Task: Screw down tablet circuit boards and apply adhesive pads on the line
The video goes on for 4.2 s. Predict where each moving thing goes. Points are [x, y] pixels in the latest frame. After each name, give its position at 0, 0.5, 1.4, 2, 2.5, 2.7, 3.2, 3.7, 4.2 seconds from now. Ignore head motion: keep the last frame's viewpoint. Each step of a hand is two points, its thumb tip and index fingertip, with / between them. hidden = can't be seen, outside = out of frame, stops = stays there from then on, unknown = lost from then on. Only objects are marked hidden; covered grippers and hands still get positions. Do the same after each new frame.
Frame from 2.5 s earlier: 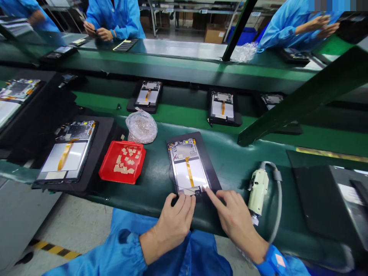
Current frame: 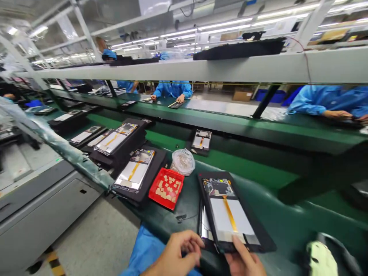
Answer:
open tablet on black foam tray: [228, 211] [219, 210] stops
small black strip component: hidden hidden [211, 225] [207, 228] [204, 229] [203, 229] [203, 232] stops
left hand: [203, 256]/[203, 247] [173, 229]/[178, 221] [200, 235]/[207, 237] [199, 234]/[205, 236] [197, 235]/[202, 245] [198, 236]/[203, 247] [196, 238]/[201, 251] [196, 237]/[201, 250] [197, 236]/[201, 247]
right hand: [233, 235]/[230, 233] [226, 258]/[220, 271] [209, 231]/[211, 229] [205, 234]/[206, 233] [203, 233]/[201, 235] stops

